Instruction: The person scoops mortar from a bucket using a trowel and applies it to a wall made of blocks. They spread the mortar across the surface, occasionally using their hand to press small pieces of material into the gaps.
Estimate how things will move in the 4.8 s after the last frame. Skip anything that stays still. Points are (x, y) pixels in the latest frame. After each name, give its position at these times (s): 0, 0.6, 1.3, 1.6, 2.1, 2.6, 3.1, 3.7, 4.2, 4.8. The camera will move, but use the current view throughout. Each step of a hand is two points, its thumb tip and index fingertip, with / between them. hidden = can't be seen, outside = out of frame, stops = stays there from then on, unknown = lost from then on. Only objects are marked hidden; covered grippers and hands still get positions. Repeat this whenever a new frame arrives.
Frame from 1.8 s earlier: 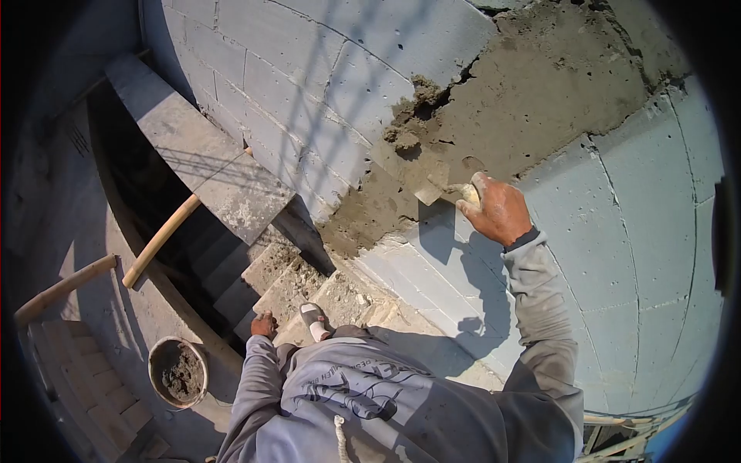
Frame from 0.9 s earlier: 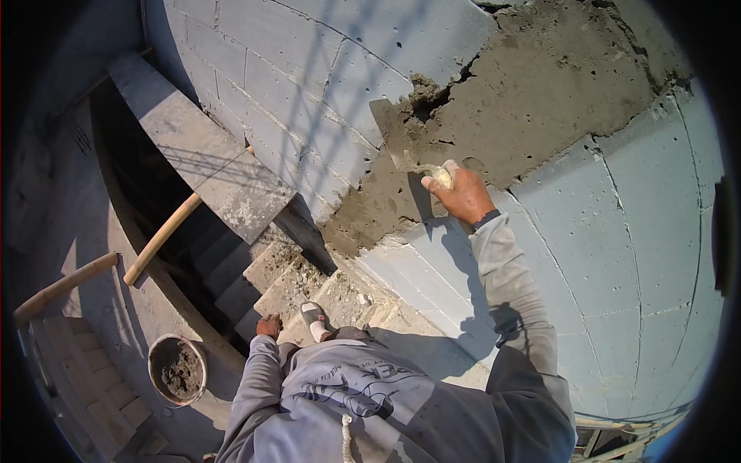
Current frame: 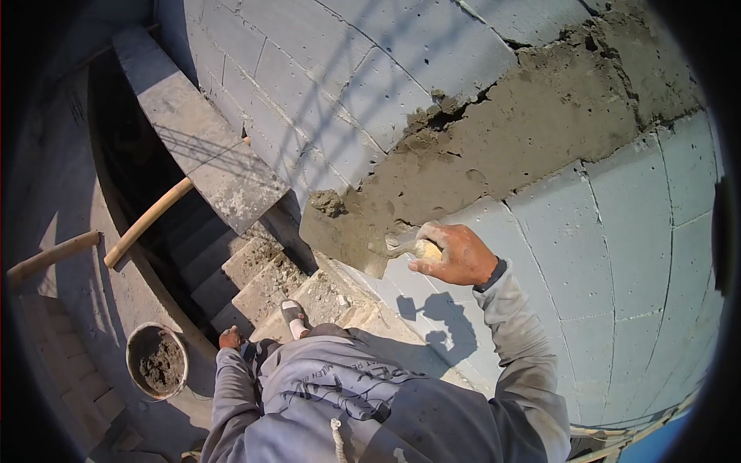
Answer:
metal trowel with wooden handle: (364, 241) (343, 235) (153, 354) (170, 359) (164, 360) (192, 331) (259, 283) (416, 249) (454, 174) (459, 182)
left hand: (231, 324)/(236, 329) (228, 324)/(234, 327) (250, 434)/(256, 431) (258, 420)/(263, 418) (231, 426)/(236, 423) (193, 399)/(198, 399) (197, 335)/(201, 336) (200, 342)/(204, 347) (248, 305)/(249, 308) (226, 318)/(229, 322)
right hand: (419, 262)/(431, 243) (364, 257)/(372, 244) (156, 348)/(156, 341) (176, 355)/(175, 344) (176, 357)/(171, 345) (228, 337)/(219, 321) (293, 314)/(301, 293) (442, 266)/(440, 264) (474, 187)/(477, 197) (468, 200)/(458, 207)

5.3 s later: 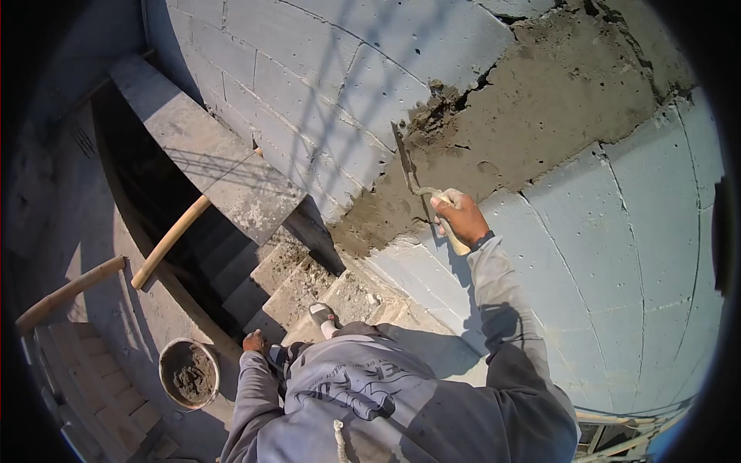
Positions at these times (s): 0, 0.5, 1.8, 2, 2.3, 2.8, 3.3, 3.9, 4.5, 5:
metal trowel with wooden handle: (419, 189) (467, 154) (212, 365) (180, 376) (186, 384) (187, 374) (184, 370) (331, 373) (452, 233) (456, 191)
left hand: (257, 329)/(260, 331) (257, 325)/(260, 329) (259, 403)/(257, 402) (285, 441)/(286, 444) (298, 436)/(301, 434) (258, 435)/(262, 432) (242, 420)/(248, 419) (219, 353)/(223, 355) (280, 345)/(280, 347) (275, 334)/(276, 335)
right hand: (435, 201)/(438, 209) (494, 176)/(505, 183) (231, 350)/(218, 342) (187, 364)/(184, 360) (193, 379)/(192, 370) (201, 371)/(193, 359) (209, 368)/(204, 349) (395, 368)/(386, 341) (479, 251)/(482, 244) (475, 217)/(477, 221)

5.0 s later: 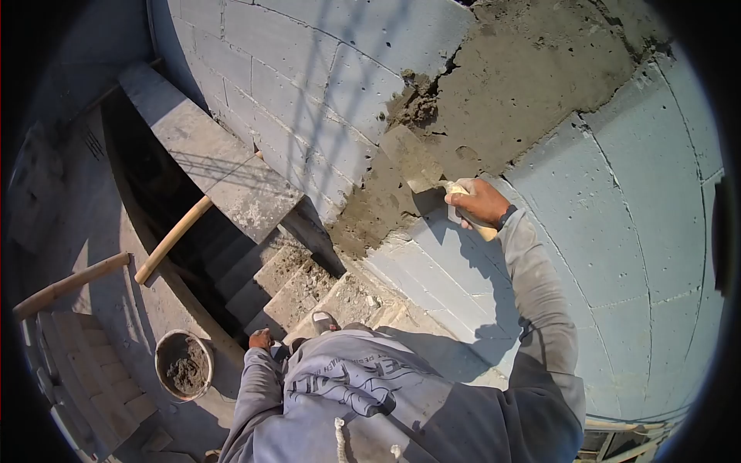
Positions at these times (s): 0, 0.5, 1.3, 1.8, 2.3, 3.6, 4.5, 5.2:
metal trowel with wooden handle: (428, 175) (472, 122) (406, 223) (409, 156) (392, 158) (388, 188) (394, 247) (177, 352)
left hand: (266, 328)/(268, 330) (253, 338)/(256, 343) (256, 336)/(258, 340) (254, 337)/(256, 338) (247, 330)/(248, 331) (255, 350)/(258, 353) (234, 354)/(237, 356) (257, 422)/(263, 420)
right hand: (448, 200)/(454, 205) (500, 154)/(514, 157) (434, 232)/(438, 234) (386, 185)/(392, 188) (373, 183)/(385, 185) (380, 220)/(396, 208) (377, 273)/(399, 265) (186, 345)/(185, 338)

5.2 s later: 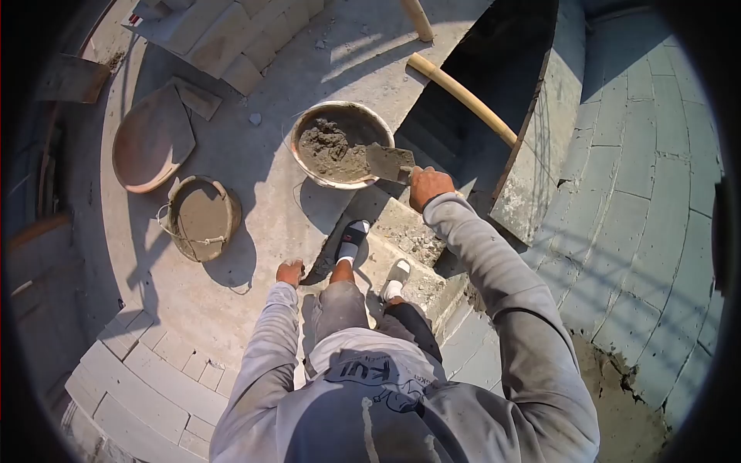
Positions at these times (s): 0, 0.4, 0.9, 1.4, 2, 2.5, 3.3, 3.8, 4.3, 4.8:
metal trowel with wooden handle: (396, 166) (366, 140) (372, 160) (421, 198) (515, 341) (515, 325) (606, 417) (615, 407) (533, 348) (498, 337)
left hand: (301, 258)/(304, 263) (297, 280)/(301, 283) (301, 263)/(304, 264) (312, 238)/(313, 244) (420, 191)/(421, 189) (385, 232)/(386, 227) (438, 225)/(433, 226) (416, 242)/(413, 238) (387, 200)/(387, 197) (455, 276)/(450, 274)
right hand: (416, 185)/(421, 178) (371, 149)/(377, 146) (388, 180)/(396, 170) (443, 237)/(451, 220) (513, 362)/(525, 355) (516, 347)/(512, 346) (593, 437)/(594, 440) (594, 433)/(601, 437) (537, 369)/(550, 359) (487, 362)/(491, 357)

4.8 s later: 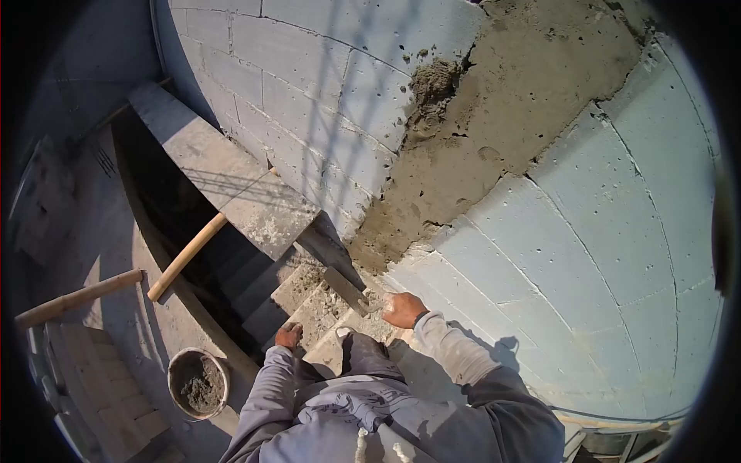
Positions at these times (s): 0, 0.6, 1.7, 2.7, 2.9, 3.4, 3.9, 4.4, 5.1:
metal trowel with wooden handle: (357, 299) (459, 108) (412, 205) (452, 134) (453, 114) (487, 97) (458, 113) (483, 81) (186, 330)
left hand: (298, 328)/(299, 330) (257, 374)/(260, 375) (238, 369)/(241, 374) (279, 363)/(275, 353) (279, 352)/(278, 348) (260, 352)/(263, 353) (255, 362)/(256, 362) (260, 354)/(263, 354) (250, 385)/(254, 386)
right hand: (383, 315)/(387, 302) (487, 122)/(501, 122) (396, 258)/(395, 254) (472, 174)/(485, 161) (471, 155)/(487, 139) (492, 143)/(518, 131) (457, 171)/(481, 158) (487, 133)/(503, 118) (211, 349)/(208, 331)

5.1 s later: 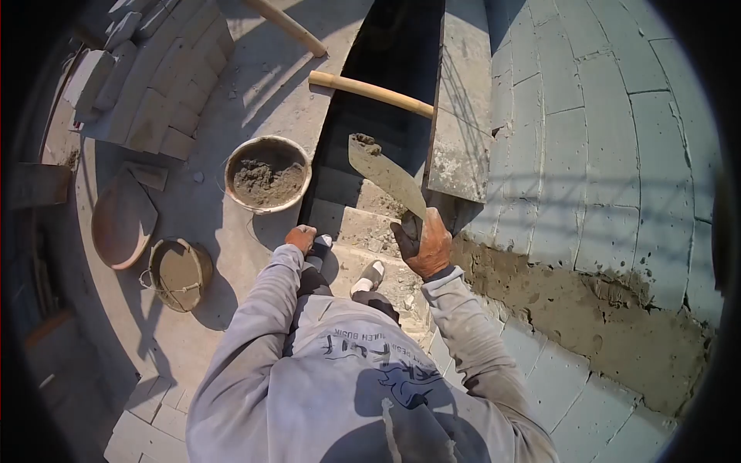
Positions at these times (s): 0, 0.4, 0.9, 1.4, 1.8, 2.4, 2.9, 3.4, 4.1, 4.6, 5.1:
metal trowel with wooden handle: (396, 185) (275, 151) (281, 169) (280, 180) (276, 189) (456, 261) (502, 336) (508, 324) (648, 334) (631, 318) (582, 302)
left hand: (310, 231)/(310, 234) (251, 245)/(253, 248) (237, 207)/(238, 209) (248, 263)/(248, 266) (251, 259)/(250, 260) (277, 196)/(276, 198) (359, 227)/(359, 226) (369, 234)/(367, 236) (346, 233)/(346, 232) (344, 241)/(346, 234) (333, 214)/(331, 215)
right hand: (399, 225)/(414, 213) (295, 162)/(300, 161) (302, 185)/(305, 180) (295, 186)/(304, 180) (297, 193)/(301, 186) (467, 299)/(478, 288) (533, 352)/(539, 339) (500, 350)/(505, 348) (647, 354)/(644, 361) (627, 354)/(635, 359) (569, 332)/(568, 328)

